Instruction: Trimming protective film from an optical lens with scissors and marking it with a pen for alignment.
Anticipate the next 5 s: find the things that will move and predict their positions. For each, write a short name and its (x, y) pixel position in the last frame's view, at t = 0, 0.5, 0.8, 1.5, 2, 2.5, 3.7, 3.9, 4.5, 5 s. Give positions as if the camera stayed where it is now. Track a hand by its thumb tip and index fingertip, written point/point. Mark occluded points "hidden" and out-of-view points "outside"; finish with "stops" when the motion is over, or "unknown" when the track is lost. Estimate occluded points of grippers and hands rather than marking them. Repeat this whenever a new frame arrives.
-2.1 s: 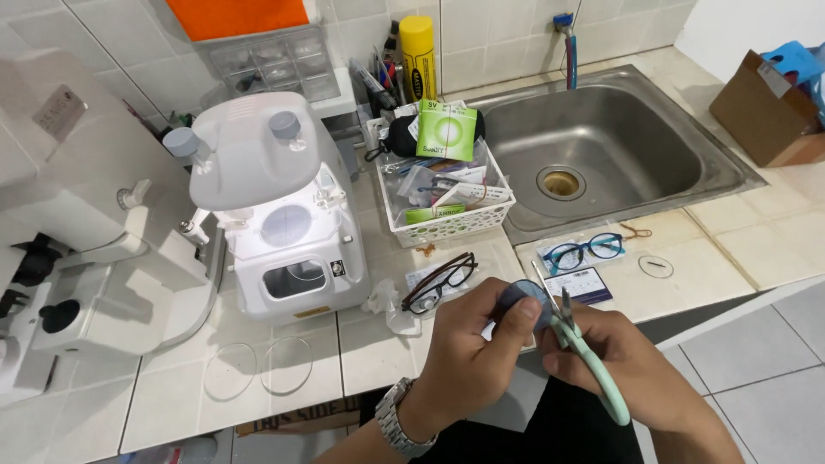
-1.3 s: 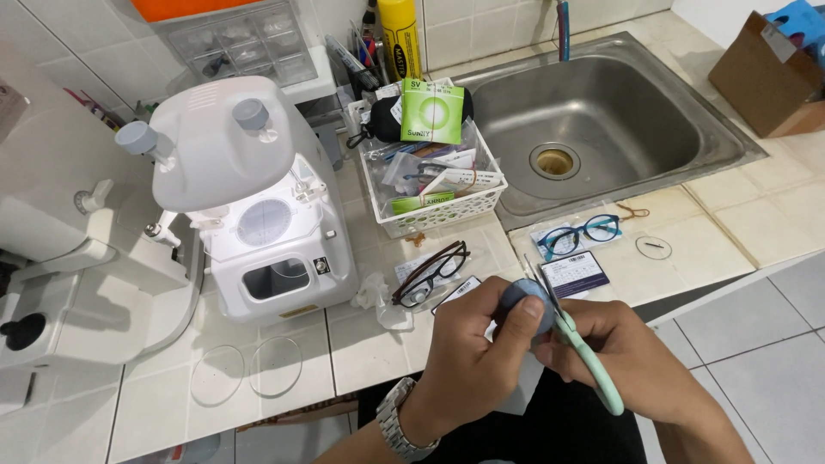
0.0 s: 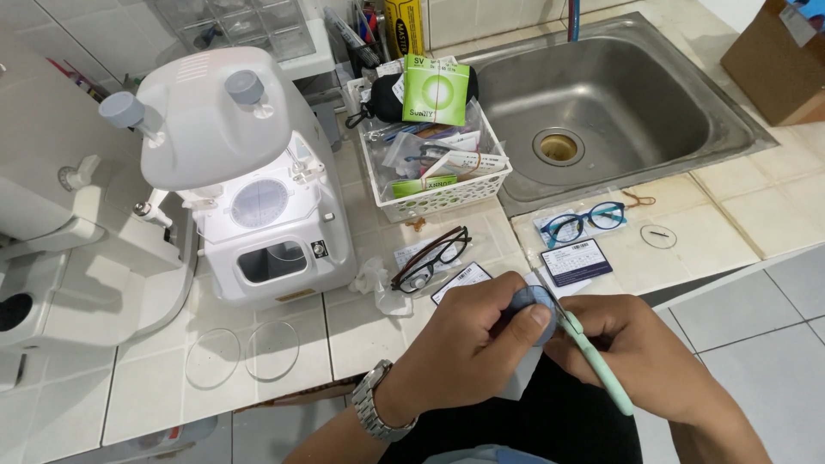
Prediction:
mint green scissors: (579, 338) (576, 340) (576, 343) (574, 337) (569, 343) (567, 347) (585, 343) (594, 356) (546, 270) outside
blue lens-shaped disc: (532, 313) (526, 314) (526, 317) (525, 309) (525, 316) (520, 318) (546, 332) (563, 324) (495, 285) (379, 284)
left hand: (540, 312)/(513, 335) (535, 314)/(503, 333) (534, 315)/(498, 333) (531, 304)/(518, 321) (528, 319)/(506, 331) (525, 320)/(499, 334) (550, 324)/(559, 331) (566, 312)/(580, 321) (491, 280)/(507, 265) (371, 291)/(376, 276)
right hand: (554, 349)/(585, 367) (547, 348)/(599, 363) (538, 349)/(566, 374) (544, 347)/(571, 368) (529, 345)/(543, 370) (532, 353)/(572, 376) (560, 353)/(572, 407) (588, 360)/(581, 411) (567, 285)/(550, 266) outside

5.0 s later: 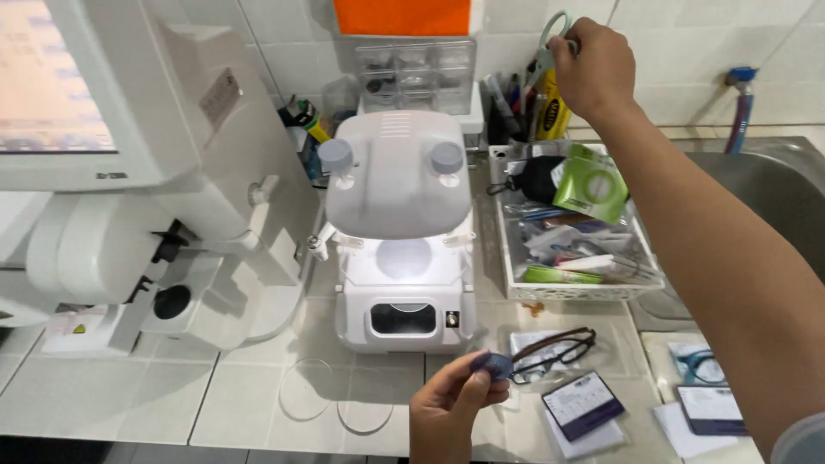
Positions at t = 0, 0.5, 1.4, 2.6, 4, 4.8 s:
mint green scissors: (547, 52) (512, 98) (512, 98) (512, 98) (512, 98) hidden
blue lens-shaped disc: (491, 367) (467, 348) outside outside outside (658, 409)
small clear lens with black line: outside outside outside outside outside (646, 404)
left hand: (483, 373)/(487, 355) (456, 360)/(462, 347) outside/(811, 443) outside outside (660, 422)/(656, 389)
right hand: (556, 36)/(567, 52) (542, 75)/(550, 54) outside outside outside (755, 235)/(712, 233)

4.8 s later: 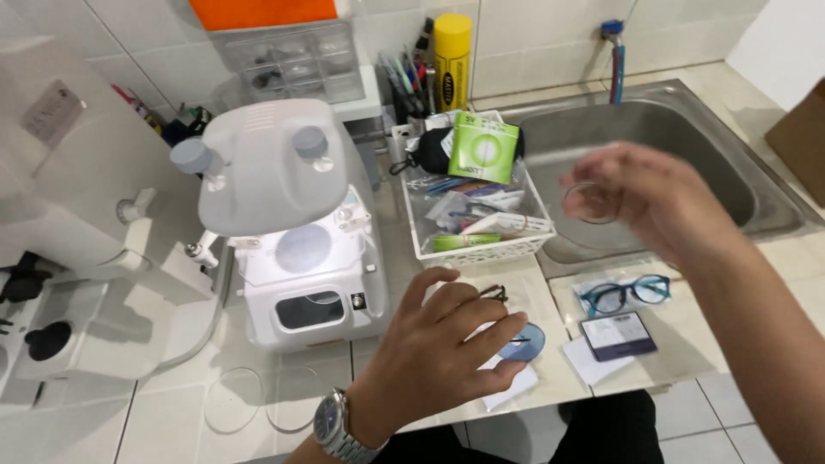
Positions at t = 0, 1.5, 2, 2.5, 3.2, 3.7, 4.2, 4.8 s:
blue lens-shaped disc: (522, 342) (369, 305) (439, 342) (473, 369) (411, 310) (405, 332) (410, 334) (412, 334)
small clear lens with black line: (521, 340) (375, 305) (443, 339) (474, 363) (414, 304) (409, 327) (413, 330) (415, 329)
grey marker pen: hidden hidden (702, 279) (734, 284) (553, 405) (516, 438) stops
left hand: (528, 353)/(516, 324) (380, 318)/(355, 287) (435, 350)/(427, 326) (481, 380)/(467, 346) (387, 319)/(439, 297) (376, 338)/(436, 318) (382, 343)/(435, 319) (382, 344)/(435, 314)

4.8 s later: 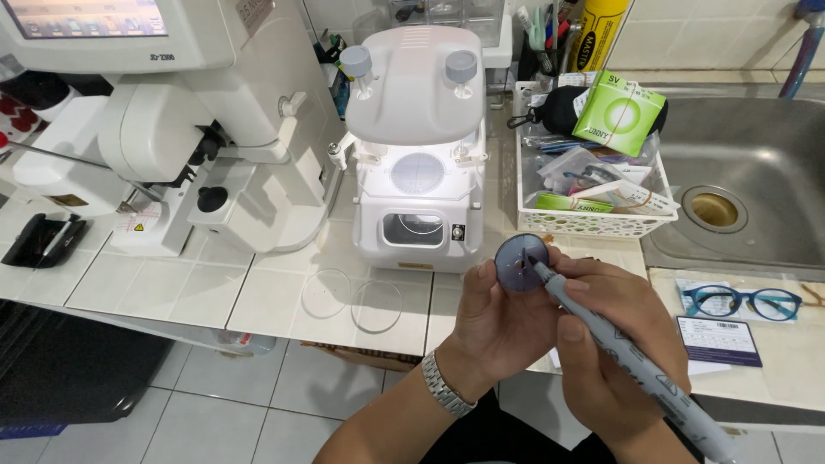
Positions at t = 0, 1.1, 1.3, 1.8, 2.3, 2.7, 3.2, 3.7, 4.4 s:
blue lens-shaped disc: (522, 262) (770, 400) (823, 404) outside outside outside outside outside outside
small clear lens with black line: (522, 262) (765, 400) (767, 374) hidden hidden hidden hidden hidden hidden
grey marker pen: (632, 361) (823, 439) outside outside outside outside outside outside outside
left hand: (492, 263)/(548, 250) (783, 427)/(787, 378) (778, 390)/(772, 347) (752, 344)/(747, 300) (741, 304)/(747, 293) (801, 306)/outside outside outside outside
right hand: (573, 317)/(572, 288) (774, 409)/(786, 385) outside outside outside outside outside outside outside

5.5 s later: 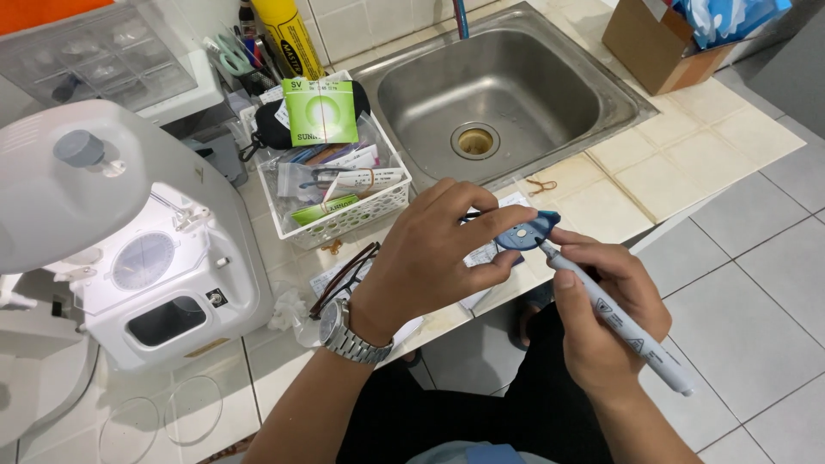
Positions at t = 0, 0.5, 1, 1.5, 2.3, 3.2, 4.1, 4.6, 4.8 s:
blue lens-shaped disc: (521, 233) (522, 234) (521, 235) (518, 234) (568, 231) (534, 243) (534, 243) (534, 243) (544, 249)
grey marker pen: (615, 316) (588, 314) (589, 315) (620, 311) (623, 264) (615, 295) (577, 256) (716, 243) (682, 232)
left hand: (514, 244)/(527, 215) (516, 243)/(529, 216) (517, 244)/(532, 219) (513, 246)/(527, 215) (513, 241)/(516, 208) (552, 304)/(540, 308) (518, 294)/(522, 284) (549, 259)/(518, 246) (535, 247)/(527, 260)
right hand: (564, 267)/(566, 253) (537, 267)/(548, 249) (536, 266)/(548, 250) (579, 262)/(582, 251) (571, 233)/(591, 216) (579, 282)/(586, 256) (540, 271)/(517, 277) (699, 238)/(670, 219) (660, 227)/(665, 228)

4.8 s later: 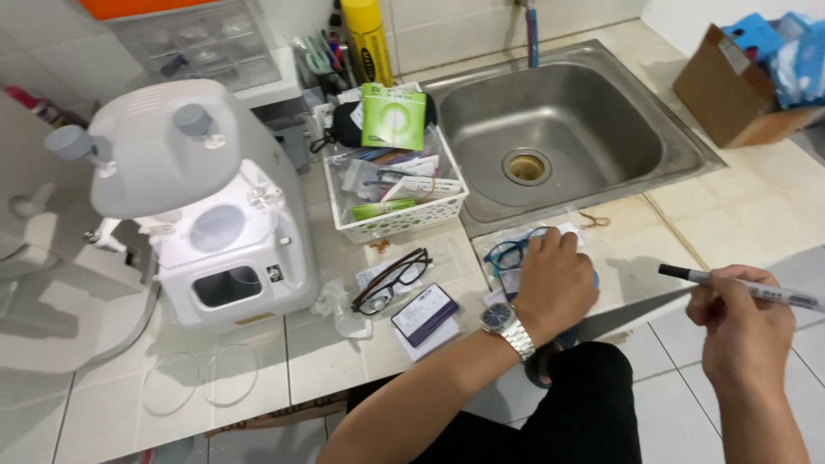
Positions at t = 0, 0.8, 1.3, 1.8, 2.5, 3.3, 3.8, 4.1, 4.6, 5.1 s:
blue lens-shaped disc: (593, 278) (323, 306) (192, 236) (197, 242) (210, 228) (211, 226) (213, 226) (212, 227) (219, 225) (219, 227)
grey marker pen: (741, 286) (339, 2) hidden hidden hidden hidden hidden hidden hidden hidden
left hand: (580, 277)/(571, 288) (348, 320)/(337, 299) (209, 255)/(189, 235) (162, 272)/(174, 246) (190, 261)/(204, 227) (195, 264)/(204, 226) (197, 261)/(204, 227) (194, 263)/(201, 227) (190, 265)/(197, 228) (190, 268)/(194, 231)
right hand: (717, 277)/(723, 278) (333, 24)/(343, 19) outside (252, 250)/(236, 231) (233, 246)/(223, 221) (232, 247)/(224, 222) (234, 247)/(225, 221) (233, 244)/(222, 217) (302, 227)/(316, 247) (301, 223)/(317, 256)

